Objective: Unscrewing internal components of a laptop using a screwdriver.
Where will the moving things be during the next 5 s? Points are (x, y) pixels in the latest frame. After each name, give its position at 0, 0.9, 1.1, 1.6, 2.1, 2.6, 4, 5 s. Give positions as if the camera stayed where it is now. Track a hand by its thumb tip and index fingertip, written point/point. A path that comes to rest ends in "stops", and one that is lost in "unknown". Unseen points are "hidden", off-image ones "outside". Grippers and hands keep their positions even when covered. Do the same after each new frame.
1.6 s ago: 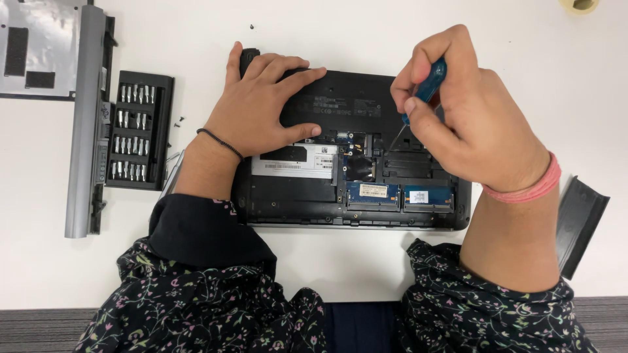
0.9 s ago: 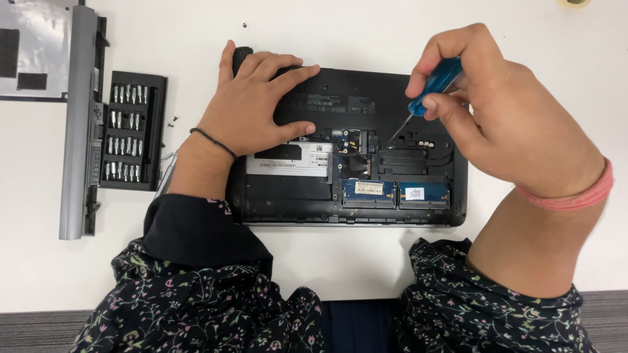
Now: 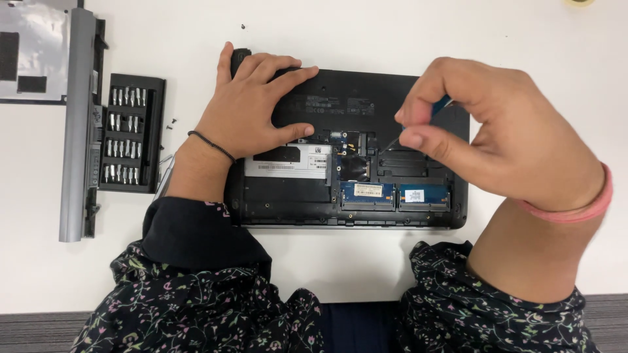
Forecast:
blue-handled screwdriver: (424, 117) (431, 117) (438, 118) (435, 116) (429, 117) (419, 126) (417, 127) (425, 125)
right hand: (414, 131)/(417, 118) (440, 93)/(443, 90) (452, 99)/(459, 92) (451, 96)/(459, 85) (447, 102)/(453, 86) (433, 126)/(431, 103) (427, 128)/(434, 112) (436, 117)/(423, 98)

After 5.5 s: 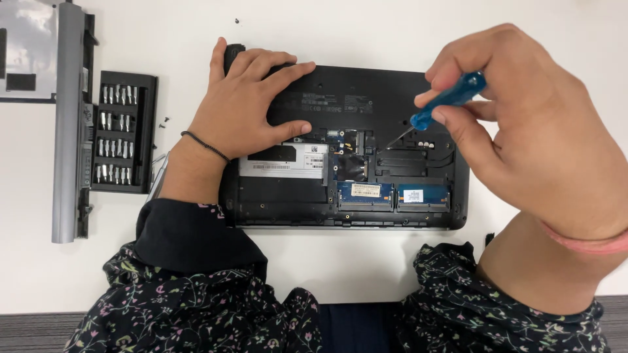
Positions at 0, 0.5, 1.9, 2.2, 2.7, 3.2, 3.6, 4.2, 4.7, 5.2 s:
blue-handled screwdriver: (429, 115) (411, 125) (416, 131) (416, 131) (416, 126) (412, 129) stops
right hand: (443, 109)/(441, 81) (421, 121)/(425, 97) (408, 148)/(412, 136) (406, 146)/(412, 134) (403, 132)/(416, 124) (407, 136)/(414, 127) (406, 139)/(414, 130) (405, 140)/(403, 125) (412, 125)/(419, 112) (412, 131)/(415, 126)

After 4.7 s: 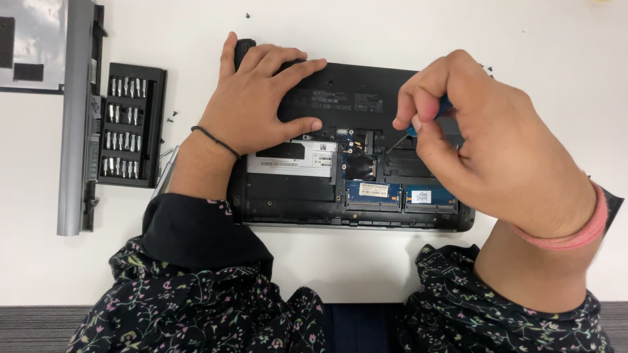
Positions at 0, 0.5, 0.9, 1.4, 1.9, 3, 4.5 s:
blue-handled screwdriver: (418, 126) (419, 129) (414, 129) (409, 130) (406, 132) (412, 140) (466, 115)
right hand: (423, 125)/(431, 112) (423, 131)/(427, 126) (419, 131)/(416, 122) (414, 134)/(413, 125) (403, 143)/(402, 129) (428, 145)/(413, 149) (509, 86)/(492, 44)

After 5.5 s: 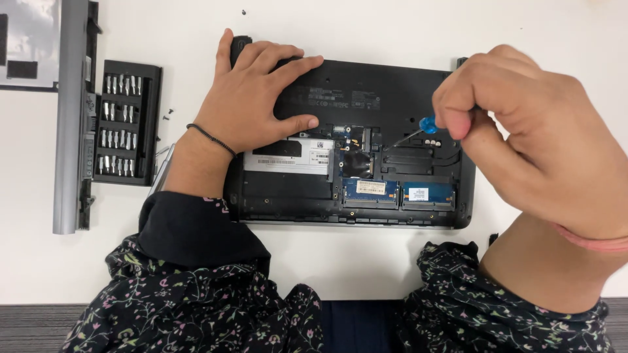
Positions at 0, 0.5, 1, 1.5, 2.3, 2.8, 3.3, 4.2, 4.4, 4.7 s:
blue-handled screwdriver: (432, 124) (445, 122) (450, 121) (449, 118) (439, 120) (449, 109) (432, 127) (431, 123) (435, 116) (430, 112)
right hand: (481, 115)/(463, 119) (479, 81)/(468, 76) (478, 71)/(491, 73) (501, 78)/(489, 87) (451, 111)/(440, 82) (476, 68)/(475, 36) (458, 115)/(452, 108) (458, 91)/(451, 82) (456, 94)/(449, 76) (445, 98)/(451, 63)

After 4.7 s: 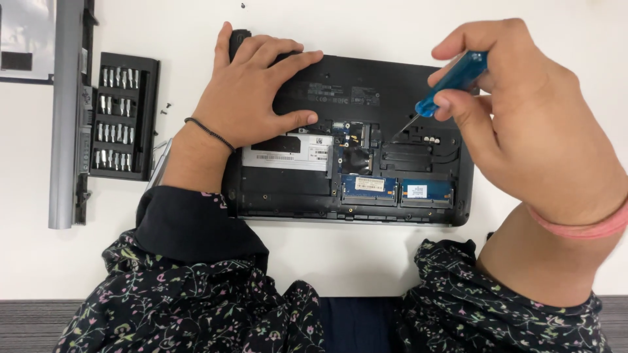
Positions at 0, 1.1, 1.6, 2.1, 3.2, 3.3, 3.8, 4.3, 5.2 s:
blue-handled screwdriver: (430, 104) (433, 110) (430, 112) (436, 102) (438, 112) (440, 112) (439, 115) (446, 111) (438, 110)
right hand: (446, 91)/(452, 54) (468, 82)/(445, 44) (462, 87)/(474, 76) (482, 57)/(470, 60) (468, 82)/(463, 83) (466, 78)/(465, 85) (444, 96)/(443, 75) (449, 89)/(441, 50) (458, 96)/(450, 93)

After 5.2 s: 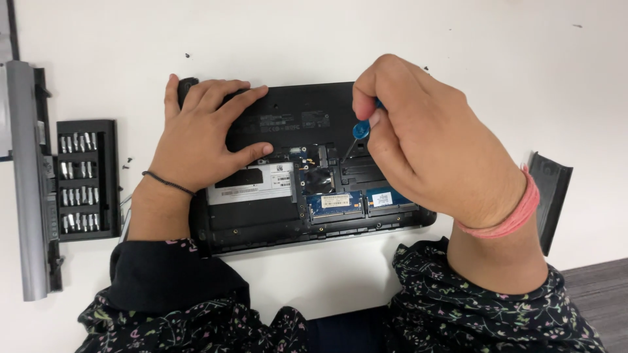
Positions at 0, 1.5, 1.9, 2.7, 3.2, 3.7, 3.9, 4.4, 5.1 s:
blue-handled screwdriver: (362, 129) (345, 128) (347, 134) (358, 138) (358, 138) (362, 134) (361, 136) (359, 139) (356, 129)
right hand: (377, 114)/(368, 113) (347, 117)/(337, 83) (357, 129)/(341, 115) (374, 127)/(358, 115) (361, 120)/(354, 110) (369, 90)/(360, 91) (377, 102)/(355, 99) (379, 116)/(354, 113) (374, 101)/(380, 70)

